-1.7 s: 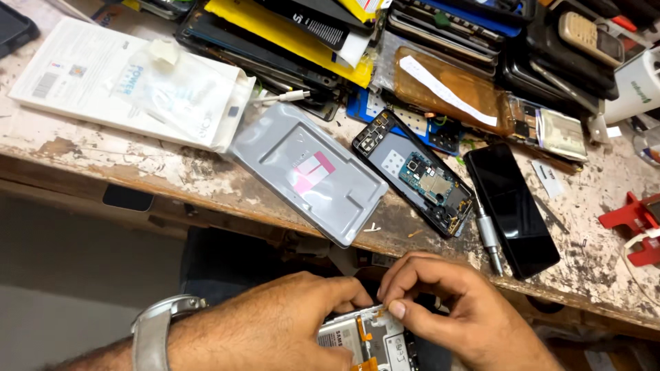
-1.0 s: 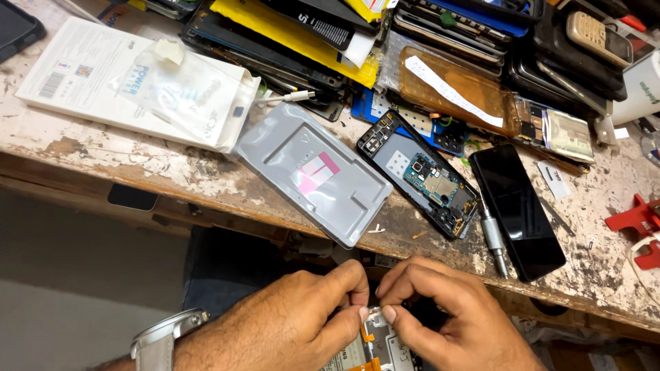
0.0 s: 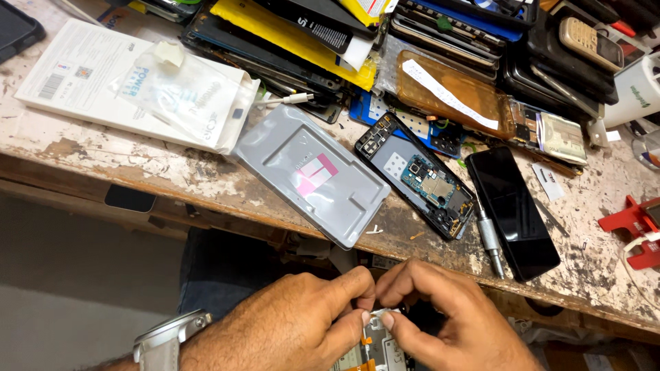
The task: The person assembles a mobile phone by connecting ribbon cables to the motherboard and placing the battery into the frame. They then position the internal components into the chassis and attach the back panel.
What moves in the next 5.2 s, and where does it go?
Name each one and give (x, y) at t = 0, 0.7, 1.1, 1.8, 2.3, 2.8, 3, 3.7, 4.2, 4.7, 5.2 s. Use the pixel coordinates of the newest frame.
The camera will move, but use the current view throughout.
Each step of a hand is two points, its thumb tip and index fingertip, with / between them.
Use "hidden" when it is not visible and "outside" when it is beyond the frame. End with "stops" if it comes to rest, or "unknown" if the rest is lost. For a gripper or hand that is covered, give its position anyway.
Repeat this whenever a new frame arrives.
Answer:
phone frame with Samsung battery and orange ribbon cable: (365, 351) (365, 350) (364, 352) (362, 346) (371, 333) (372, 332) (371, 331) (367, 332) stops
left hand: (362, 321)/(354, 308) (359, 316)/(352, 306) (357, 321)/(346, 299) (363, 312)/(353, 297) (379, 299)/(366, 283) (382, 305)/(361, 282) (382, 304)/(359, 281) (378, 306)/(359, 284) (376, 314)/(360, 285) (372, 320)/(361, 284) (367, 317)/(363, 280)
right hand: (389, 319)/(390, 306) (386, 327)/(383, 290) (383, 326)/(384, 297) (381, 330)/(381, 290) (393, 310)/(391, 270) (383, 309)/(385, 276) (384, 309)/(384, 276) (379, 306)/(378, 276) (377, 306)/(380, 281) (377, 305)/(381, 285) (378, 307)/(376, 281)

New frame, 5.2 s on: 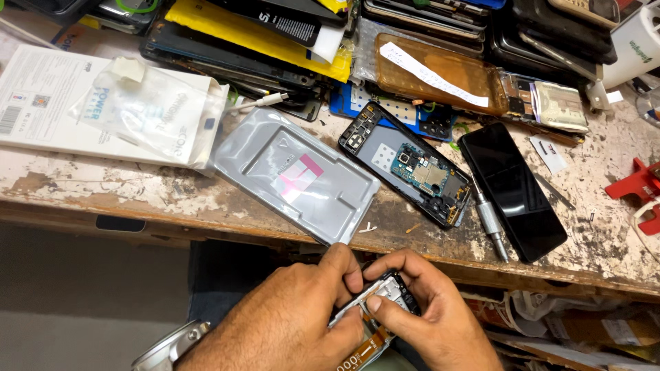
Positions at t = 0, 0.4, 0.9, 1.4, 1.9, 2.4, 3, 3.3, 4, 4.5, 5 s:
phone frame with Samsung battery and orange ribbon cable: (357, 334) (359, 332) (373, 351) (388, 361) (390, 370) outside (386, 370) outside outside outside outside
left hand: (358, 320)/(352, 280) (352, 325)/(350, 286) (357, 352)/(354, 315) (366, 366)/(355, 341) (371, 357)/(356, 349) (372, 357)/(359, 352) (363, 364)/(380, 354) (362, 367)/(382, 355) outside/(381, 359) (380, 361)/(370, 354) (382, 370)/(369, 364)
right hand: (372, 305)/(369, 277) (375, 306)/(377, 281) (408, 327)/(398, 313) (414, 349)/(410, 334) (411, 358)/(409, 346) outside/(404, 359) (405, 353)/(407, 338) (409, 361)/(410, 356) (406, 365)/(409, 352) (404, 368)/(413, 353) (419, 370)/(413, 346)

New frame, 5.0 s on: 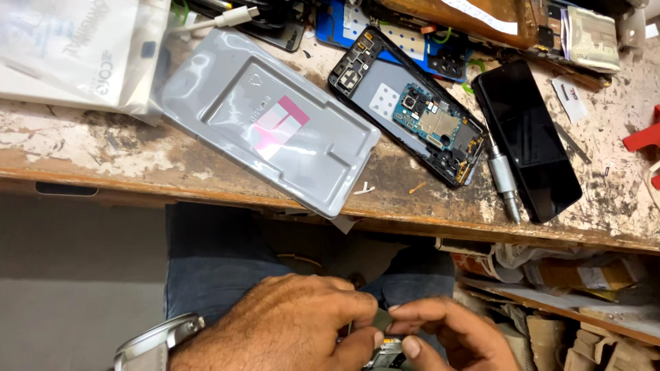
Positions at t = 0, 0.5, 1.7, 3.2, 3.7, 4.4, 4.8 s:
phone frame with Samsung battery and orange ribbon cable: (382, 357) (380, 356) (353, 321) (158, 156) (250, 135) (278, 130) (282, 126)
left hand: (368, 346)/(353, 337) (368, 347)/(357, 334) (352, 330)/(364, 316) (160, 181)/(137, 120) (242, 177)/(220, 68) (259, 213)/(234, 52) (251, 217)/(238, 61)
right hand: (405, 337)/(400, 311) (393, 337)/(390, 333) (406, 293)/(421, 258) (478, 196)/(494, 176) (435, 203)/(442, 182) (423, 183)/(434, 174) (412, 181)/(426, 178)

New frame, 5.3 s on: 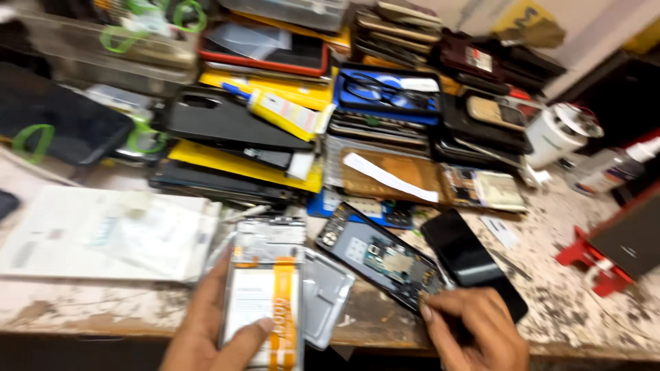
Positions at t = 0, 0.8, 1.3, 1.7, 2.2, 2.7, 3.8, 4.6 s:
phone frame with Samsung battery and orange ribbon cable: (264, 299) (278, 284) (285, 284) (304, 281) (310, 285) stops
blue-green phone motherboard: (389, 263) (394, 256) (415, 242) (437, 240) (438, 240) stops
left hand: (261, 324)/(242, 252) (284, 330)/(234, 241) (285, 336)/(234, 237) (299, 334)/(251, 242) (350, 253)/(358, 248) (364, 248)/(366, 241) (397, 263)/(394, 248) (394, 271)/(393, 247)
right hand: (427, 310)/(436, 300) (408, 277)/(411, 257) (435, 249)/(434, 241) (454, 254)/(456, 246) (445, 268)/(452, 258) (449, 270)/(455, 258) (415, 274)/(415, 261) (411, 277)/(415, 264)

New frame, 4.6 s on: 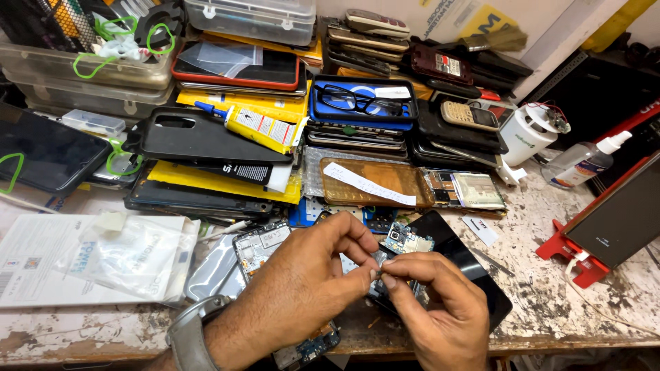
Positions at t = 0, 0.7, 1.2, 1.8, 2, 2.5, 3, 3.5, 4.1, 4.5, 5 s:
small thin flex cable: (377, 268) (376, 270) (375, 270) (373, 270) (373, 269) (368, 263) (339, 246) (327, 253) (334, 251) (339, 239) (330, 239)
left hand: (368, 276)/(366, 252) (365, 276)/(363, 253) (365, 275)/(364, 252) (362, 267)/(359, 246) (366, 267)/(361, 249) (359, 269)/(353, 246) (332, 252)/(328, 230) (308, 272)/(300, 243) (320, 268)/(317, 247) (324, 254)/(325, 232) (320, 253)/(318, 234)
right hand: (387, 280)/(390, 267) (386, 280)/(388, 269) (385, 280)/(387, 268) (384, 284)/(387, 263) (382, 284)/(383, 266) (381, 273)/(377, 258) (417, 265)/(415, 252) (374, 280)/(375, 266) (380, 264)/(385, 260) (428, 289)/(419, 274) (398, 318)/(411, 273)

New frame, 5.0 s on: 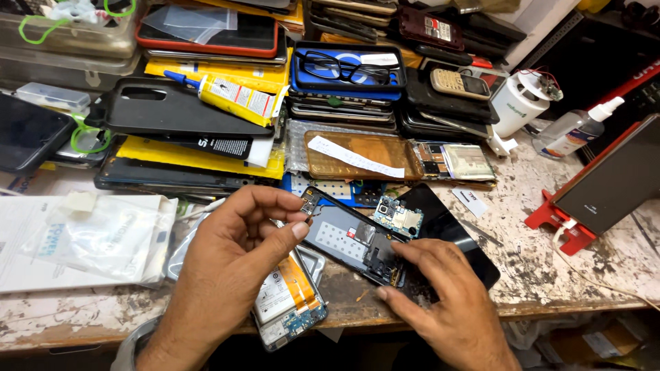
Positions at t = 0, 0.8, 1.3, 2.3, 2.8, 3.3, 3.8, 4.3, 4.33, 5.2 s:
small thin flex cable: (312, 215) (316, 220) (314, 224) (321, 235) (335, 249) (356, 236) (370, 240) (371, 229) (371, 229) (373, 244)
tiny black phone button part: hidden hidden hidden hidden (402, 233) (404, 235) (380, 244) (385, 237) (385, 237) (382, 247)
left hand: (302, 231)/(300, 211) (303, 235)/(303, 216) (300, 238)/(299, 219) (311, 250)/(310, 233) (324, 262)/(324, 248) (346, 240)/(357, 234) (354, 248)/(362, 237) (359, 238)/(359, 230) (359, 237)/(359, 229) (361, 249)/(365, 242)
right hand: (385, 293)/(399, 248) (377, 280)/(377, 266) (383, 265)/(384, 256) (370, 275)/(373, 266) (420, 239)/(407, 238) (418, 238)/(410, 230) (389, 253)/(389, 238) (388, 248)/(392, 229) (388, 248)/(392, 230) (388, 258)/(391, 245)

